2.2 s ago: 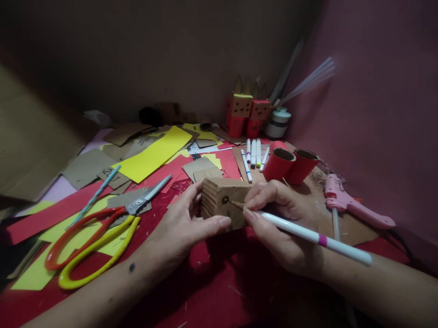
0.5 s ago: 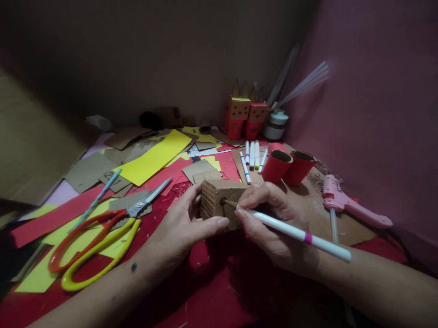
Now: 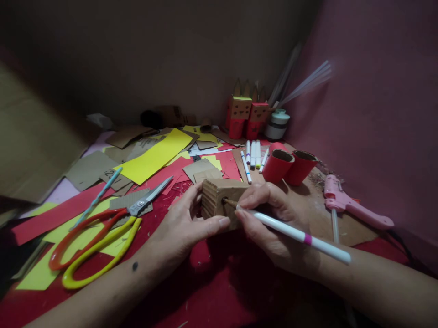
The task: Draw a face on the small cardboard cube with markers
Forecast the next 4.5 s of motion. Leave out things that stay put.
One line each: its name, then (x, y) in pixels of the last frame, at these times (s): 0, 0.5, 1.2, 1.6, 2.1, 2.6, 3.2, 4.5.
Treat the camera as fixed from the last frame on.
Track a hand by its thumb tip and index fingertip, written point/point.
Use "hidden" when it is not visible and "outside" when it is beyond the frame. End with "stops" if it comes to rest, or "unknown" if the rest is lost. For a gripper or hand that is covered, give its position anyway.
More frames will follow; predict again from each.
small cardboard cube: (223, 204) (225, 202) (223, 200) (222, 201) (223, 201) (223, 202) (215, 204) (211, 207)
white marker with magenta band: (288, 230) (302, 224) (290, 229) (287, 229) (286, 230) (296, 226) (292, 224) (287, 228)
left hand: (229, 222)/(221, 183) (233, 214)/(220, 179) (229, 210)/(214, 175) (229, 213)/(214, 177) (230, 211)/(213, 177) (228, 212)/(211, 178) (229, 214)/(201, 173) (227, 203)/(205, 180)
right hand: (237, 216)/(245, 213) (249, 210)/(259, 209) (241, 216)/(247, 213) (240, 215)/(248, 214) (238, 217)/(245, 217) (247, 216)/(254, 216) (246, 224)/(258, 224) (241, 215)/(244, 211)

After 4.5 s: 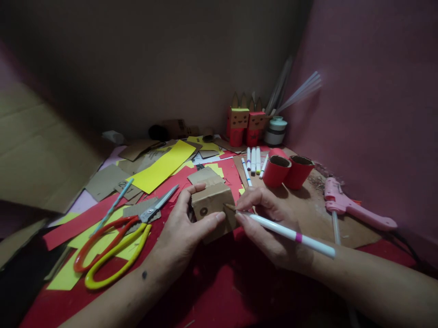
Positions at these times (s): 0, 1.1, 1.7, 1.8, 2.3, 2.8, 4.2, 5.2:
right hand: (239, 218)/(241, 215) (239, 214)/(242, 211) (242, 211)/(248, 212) (244, 212)/(248, 213) (244, 214)/(249, 215) (243, 217)/(248, 217) (242, 219)/(245, 222) (244, 212)/(250, 214)

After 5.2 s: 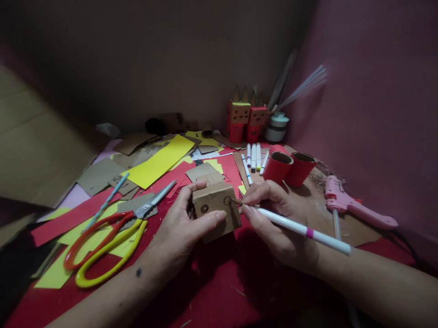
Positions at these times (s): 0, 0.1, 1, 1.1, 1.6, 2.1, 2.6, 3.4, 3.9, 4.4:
right hand: (245, 209)/(251, 211) (244, 209)/(250, 211) (246, 209)/(250, 213) (247, 210)/(252, 215) (246, 211)/(250, 215) (244, 210)/(251, 212) (243, 211)/(248, 214) (243, 215)/(246, 219) (245, 213)/(250, 219) (243, 215)/(245, 219)

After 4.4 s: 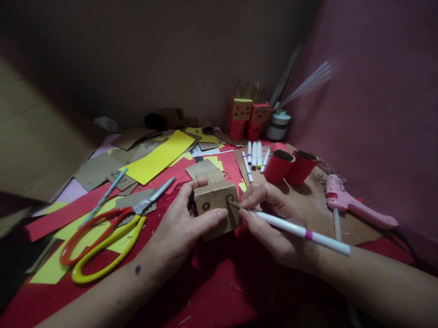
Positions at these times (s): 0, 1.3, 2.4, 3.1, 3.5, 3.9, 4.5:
right hand: (244, 212)/(247, 216) (246, 205)/(253, 209) (248, 206)/(255, 210) (246, 208)/(251, 210) (244, 210)/(247, 213) (247, 212)/(249, 216) (248, 209)/(251, 214)

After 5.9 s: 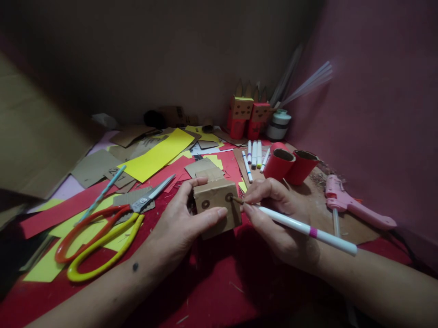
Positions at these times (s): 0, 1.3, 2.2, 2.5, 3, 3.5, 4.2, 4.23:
white marker with magenta band: (294, 224) (294, 225) (296, 225) (296, 225) (303, 236) (300, 231) (296, 229) (296, 229)
right hand: (246, 206)/(253, 210) (249, 208)/(252, 212) (248, 207)/(253, 212) (249, 208)/(254, 213) (251, 219)/(257, 222) (248, 212)/(255, 214) stops

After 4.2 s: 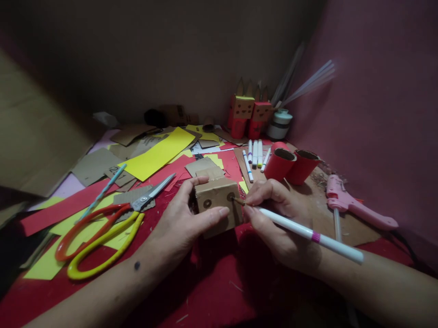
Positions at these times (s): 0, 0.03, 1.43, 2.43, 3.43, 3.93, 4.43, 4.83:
white marker with magenta band: (298, 229) (298, 229) (287, 248) (281, 243) (283, 244) (282, 244) (287, 241) (283, 241)
right hand: (247, 208)/(255, 211) (248, 208)/(255, 212) (235, 225)/(242, 229) (231, 223)/(235, 224) (232, 223)/(236, 227) (232, 223)/(236, 226) (234, 223)/(241, 227) (232, 223)/(237, 225)

